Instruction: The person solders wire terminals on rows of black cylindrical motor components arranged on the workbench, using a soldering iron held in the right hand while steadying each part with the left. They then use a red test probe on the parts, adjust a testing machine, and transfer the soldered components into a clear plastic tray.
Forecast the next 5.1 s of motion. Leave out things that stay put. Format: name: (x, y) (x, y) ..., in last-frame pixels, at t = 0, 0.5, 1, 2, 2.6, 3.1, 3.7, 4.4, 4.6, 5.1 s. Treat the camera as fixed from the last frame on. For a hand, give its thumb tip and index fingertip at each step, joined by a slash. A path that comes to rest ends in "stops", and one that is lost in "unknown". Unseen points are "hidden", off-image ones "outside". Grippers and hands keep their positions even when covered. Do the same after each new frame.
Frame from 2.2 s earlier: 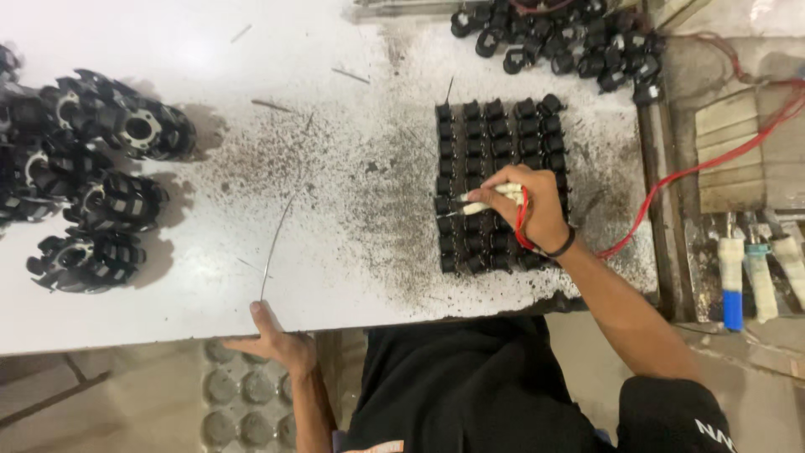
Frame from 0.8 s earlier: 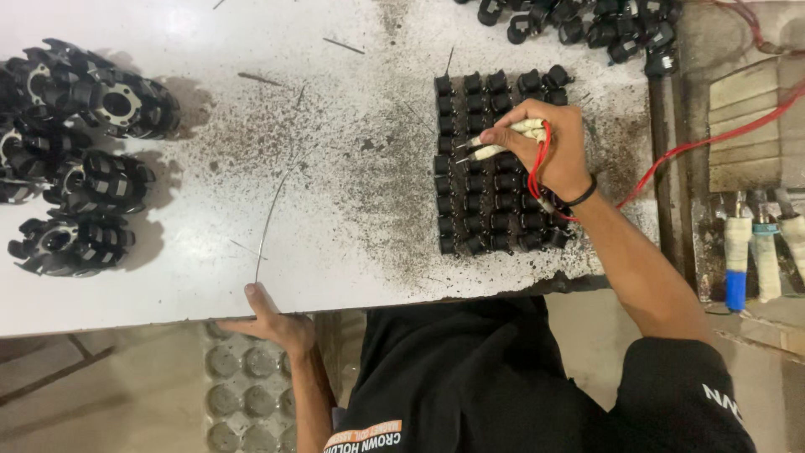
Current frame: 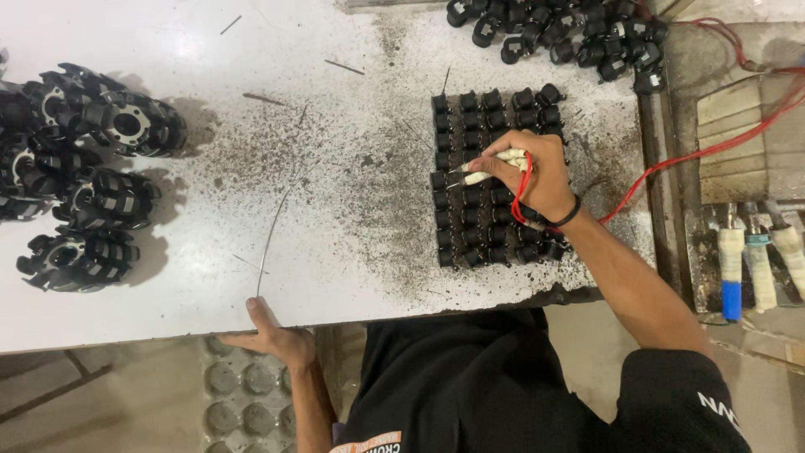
white test probes with red leads: (496, 166) (486, 172) (502, 151) (494, 128) (492, 105) (492, 84) (763, 11) hidden hidden hidden
clear plastic tray: (249, 398) (249, 398) (249, 398) (249, 398) (249, 398) (249, 398) (249, 398) (117, 414) (102, 441) outside
left hand: (256, 302)/(217, 314) (254, 298)/(217, 311) (255, 302)/(219, 315) (255, 299)/(218, 315) (257, 300)/(216, 318) (257, 298)/(221, 321) (276, 271)/(249, 279) (279, 283)/(275, 286) (237, 321)/(238, 320) outside
right hand: (474, 165)/(484, 158) (468, 171)/(480, 163) (480, 151)/(491, 145) (469, 122)/(479, 119) (472, 96)/(480, 96) (462, 73)/(471, 73) (719, 21)/outside (341, 202)/(292, 155) (350, 192)/(298, 146) (362, 125)/(329, 117)

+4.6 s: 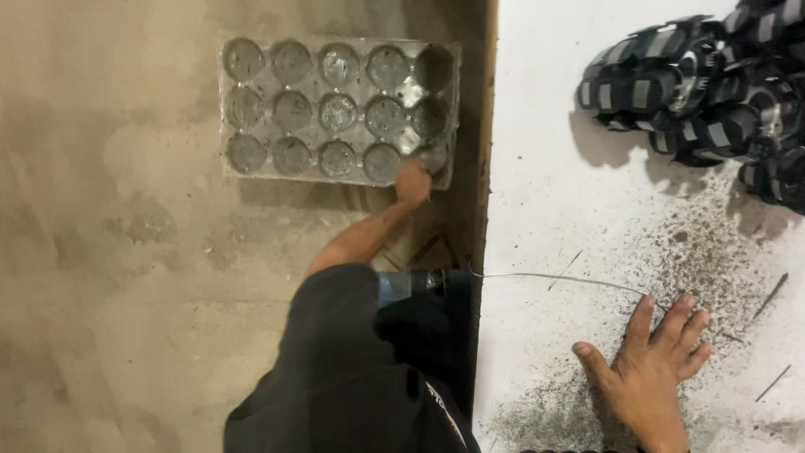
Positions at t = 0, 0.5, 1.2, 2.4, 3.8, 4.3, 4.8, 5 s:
clear plastic tray: (337, 111) (56, 215) outside (682, 430) stops
trio of black components: hidden hidden hidden hidden outside (705, 369) (683, 367) (683, 367)
left hand: (420, 145)/(419, 141) (104, 11)/outside outside outside outside (615, 420)/(673, 392) outside outside
right hand: (580, 348)/(650, 297) (668, 394)/(682, 348) outside outside/(701, 451) (772, 438)/(773, 404) outside outside outside

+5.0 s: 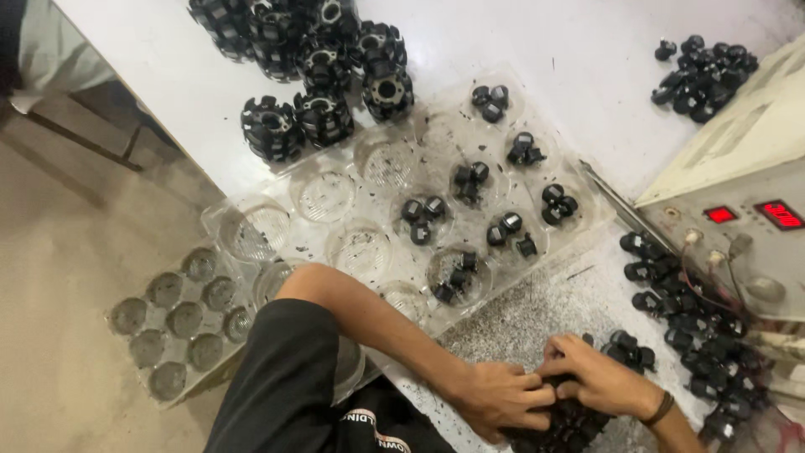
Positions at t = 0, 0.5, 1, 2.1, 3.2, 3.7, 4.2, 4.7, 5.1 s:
trio of black components: (560, 375) (441, 122) (443, 137) stops
trio of black components: (535, 422) (497, 338) (404, 168) (383, 179) stops
trio of black components: hidden hidden (597, 357) (412, 326) stops
trio of black components: hidden hidden hidden (572, 402) (371, 266) (371, 266) (371, 266) (371, 266) (376, 261)
trio of black components: hidden hidden hidden (535, 441) (343, 201) (330, 210) (330, 210) (330, 210) (334, 205)
trio of black components: hidden hidden hidden hidden (522, 356) (354, 382) (354, 382) (354, 382) (358, 374)
trio of black components: hidden hidden hidden hidden outside outside (568, 438) (267, 242) (259, 254)
trio of black components: hidden hidden hidden hidden hidden (586, 424) (624, 443) (350, 331) (310, 306)
left hand: (501, 440)/(536, 421) (495, 347)/(523, 309) (432, 194)/(407, 168) (506, 451)/(545, 420) (366, 231)/(352, 205) (420, 293)/(430, 253) outside (304, 259)/(290, 241) (302, 320)/(300, 286)
right hand: (559, 391)/(531, 368) (468, 151)/(440, 138) (604, 375)/(578, 352) (574, 408)/(553, 381) (524, 372)/(507, 352) (591, 420)/(536, 398) outside/(625, 428) (368, 350)/(348, 332) (515, 263)/(536, 260)

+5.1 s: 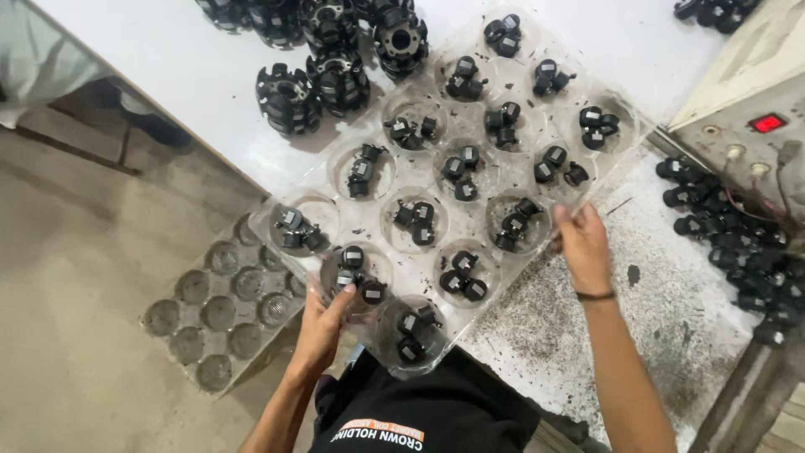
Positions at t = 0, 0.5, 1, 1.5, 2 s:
clear plastic tray: (453, 182) (466, 119) outside outside outside
trio of black components: (597, 126) (575, 22) hidden hidden hidden
trio of black components: (557, 166) (551, 80) hidden hidden hidden
trio of black components: (516, 223) (525, 133) outside outside outside
trio of black components: (550, 78) outside hidden hidden hidden
trio of black components: (502, 125) (489, 57) hidden hidden hidden
trio of black components: (460, 171) (470, 105) outside outside outside
trio of black components: (503, 34) outside hidden hidden hidden
trio of black components: (464, 79) (441, 24) outside outside outside
trio of black components: (410, 131) (408, 86) outside outside outside
trio of black components: (462, 277) (510, 198) outside outside outside
trio of black components: (416, 220) (448, 162) outside outside outside
trio of black components: (364, 169) (379, 136) outside outside outside
trio of black components: (414, 333) (481, 264) (587, 52) (618, 6) (618, 6)
trio of black components: (298, 229) (335, 202) outside outside outside
trio of black components: (357, 274) (409, 227) (527, 19) outside outside
pile of black cylindrical components: (729, 239) (729, 239) (729, 239) (785, 244) (789, 272)
left hand: (350, 289)/(339, 258) (405, 240)/(390, 214) (536, 21)/(491, 32) (739, 233)/(753, 160) (760, 295)/(795, 226)
right hand: (555, 203)/(575, 196) (555, 83)/(571, 76) (676, 214)/(682, 198) (782, 241)/outside (781, 256)/outside

